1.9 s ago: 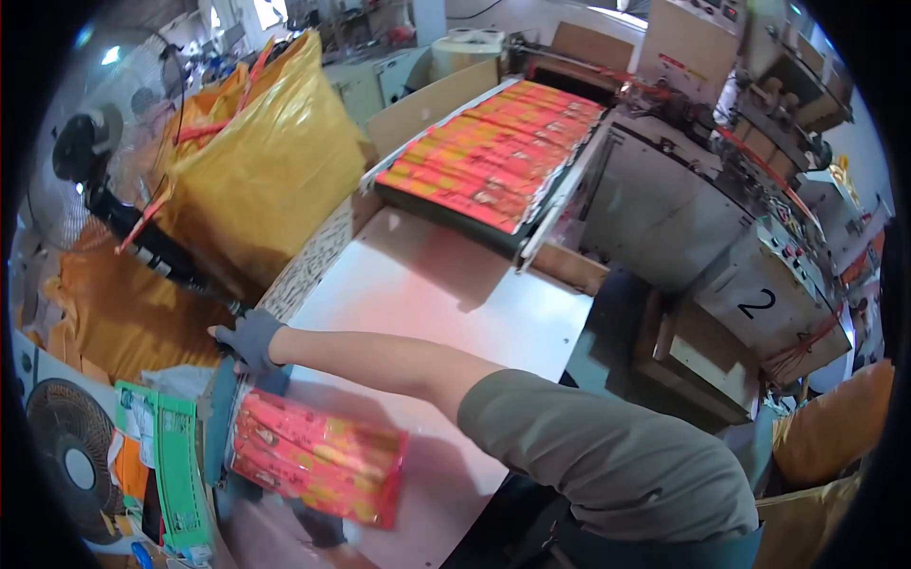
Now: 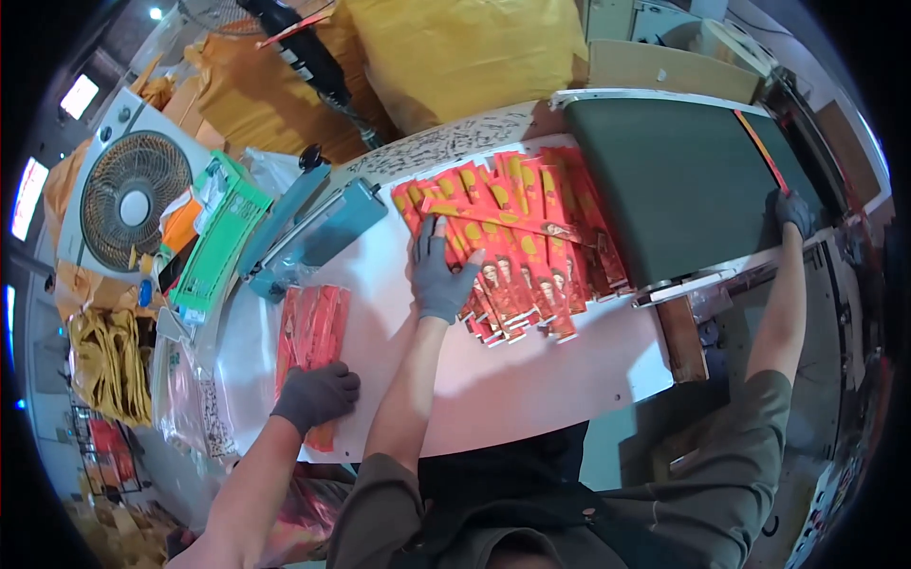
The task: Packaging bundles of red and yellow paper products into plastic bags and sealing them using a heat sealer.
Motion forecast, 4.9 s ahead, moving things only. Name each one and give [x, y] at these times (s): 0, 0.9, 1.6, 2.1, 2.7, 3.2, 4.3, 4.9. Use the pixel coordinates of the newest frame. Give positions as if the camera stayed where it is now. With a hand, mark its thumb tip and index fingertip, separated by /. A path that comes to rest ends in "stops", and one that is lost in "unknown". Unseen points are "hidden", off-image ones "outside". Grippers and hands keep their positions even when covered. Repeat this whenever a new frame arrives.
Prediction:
bundle of red and yellow paper packets: [510, 245] [474, 243] [430, 340] [432, 345] [416, 468] [414, 474] [444, 474] [443, 475]
clear plastic bag: hidden hidden hidden hidden [264, 380] [249, 383] [337, 377] [328, 390]
left hand: [497, 249]/[462, 214] [434, 224]/[433, 226] [418, 451]/[384, 394] [393, 470]/[304, 358] [257, 395]/[248, 386] [293, 403]/[299, 404] [335, 396]/[341, 398] [356, 409]/[363, 409]
right hand: [806, 201]/[814, 205] [483, 214]/[524, 183] [423, 470]/[436, 374] [345, 483]/[349, 316] [346, 420]/[349, 419] [349, 415]/[338, 405] [389, 414]/[382, 407] [385, 412]/[384, 410]

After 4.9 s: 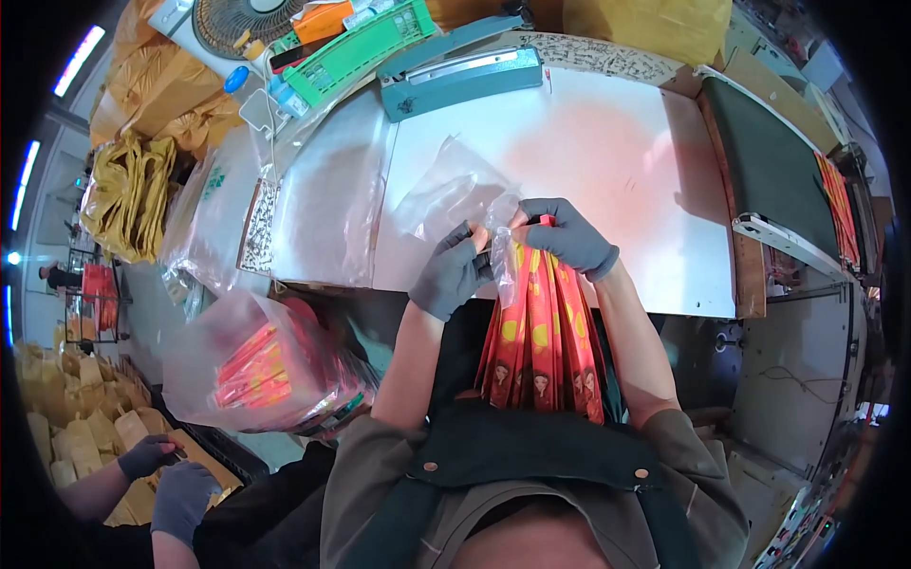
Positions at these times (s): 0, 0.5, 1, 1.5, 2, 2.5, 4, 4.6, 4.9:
bundle of red and yellow paper packets: [541, 330] [545, 328] [549, 328] [550, 324] [548, 310] [540, 311] [532, 197] [520, 186] [528, 167]
clear plastic bag: [458, 199] [462, 196] [464, 193] [490, 190] [517, 184] [530, 235] [545, 154] [521, 163] [527, 129]
left hand: [478, 230]/[486, 231] [489, 237]/[486, 239] [405, 197]/[408, 193] [504, 242]/[501, 236] [522, 289]/[510, 268] [489, 301]/[478, 300] [448, 89]/[426, 64] [478, 140]/[478, 107] [469, 95]/[470, 72]
right hand: [519, 235]/[513, 236] [515, 239]/[505, 236] [533, 233]/[527, 235] [526, 228]/[515, 183] [541, 217]/[516, 168] [552, 279]/[540, 236] [656, 83]/[667, 64] [569, 151]/[570, 106] [585, 174]/[565, 97]

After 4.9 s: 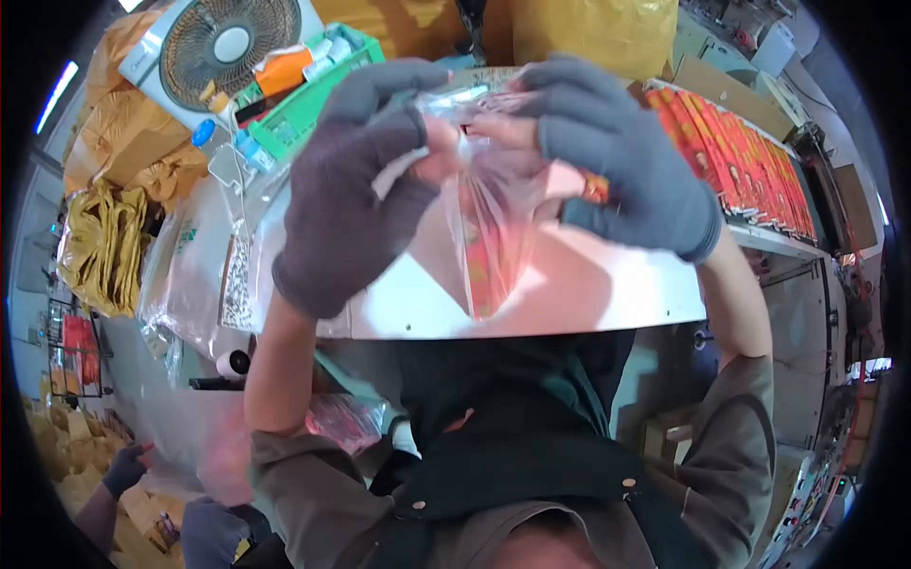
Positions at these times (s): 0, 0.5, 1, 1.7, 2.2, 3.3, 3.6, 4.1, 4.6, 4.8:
bundle of red and yellow paper packets: [490, 239] [423, 221] [459, 209] [435, 171] [416, 207] [180, 414] [95, 438] hidden hidden hidden
clear plastic bag: [487, 206] [418, 203] [454, 188] [431, 164] [409, 197] [178, 412] [95, 438] hidden hidden hidden
bundle of red and yellow paper packets: [733, 164] [733, 164] [733, 164] [733, 164] [733, 164] [733, 164] [733, 164] [645, 169] [653, 130] [624, 143]
teal heat sealer: hidden hidden [423, 110] [405, 117] [426, 118] stops
left hand: [433, 163]/[434, 143] [394, 184]/[380, 175] [459, 197]/[461, 184] [420, 166]/[419, 157] [419, 222]/[419, 208] [177, 500]/[162, 463] [209, 431]/[223, 346] [475, 191]/[469, 175] [574, 196]/[568, 163] [555, 179]/[550, 168]
right hand: [542, 223]/[519, 153] [497, 206]/[492, 122] [471, 69]/[491, 48] [455, 71]/[465, 70] [471, 131]/[469, 110] [500, 212]/[489, 204] [503, 220]/[493, 206] [717, 177]/[733, 169] [620, 156]/[643, 136] [632, 146]/[656, 143]

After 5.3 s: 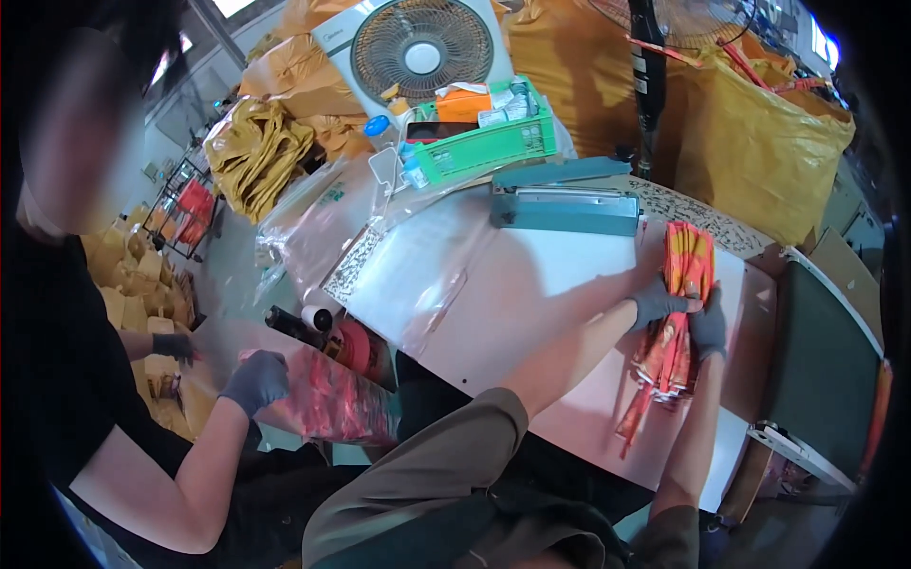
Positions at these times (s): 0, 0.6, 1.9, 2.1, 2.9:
bundle of red and yellow paper packets: [676, 313] [610, 348] [628, 351] [599, 345] [524, 228]
left hand: [688, 302]/[680, 277] [592, 324]/[596, 291] [600, 331]/[601, 314] [607, 346]/[607, 323] [520, 325]/[523, 270]
right hand: [687, 291]/[715, 284] [836, 333]/[875, 330] [689, 334]/[721, 330] [616, 323]/[643, 309] [515, 336]/[572, 242]

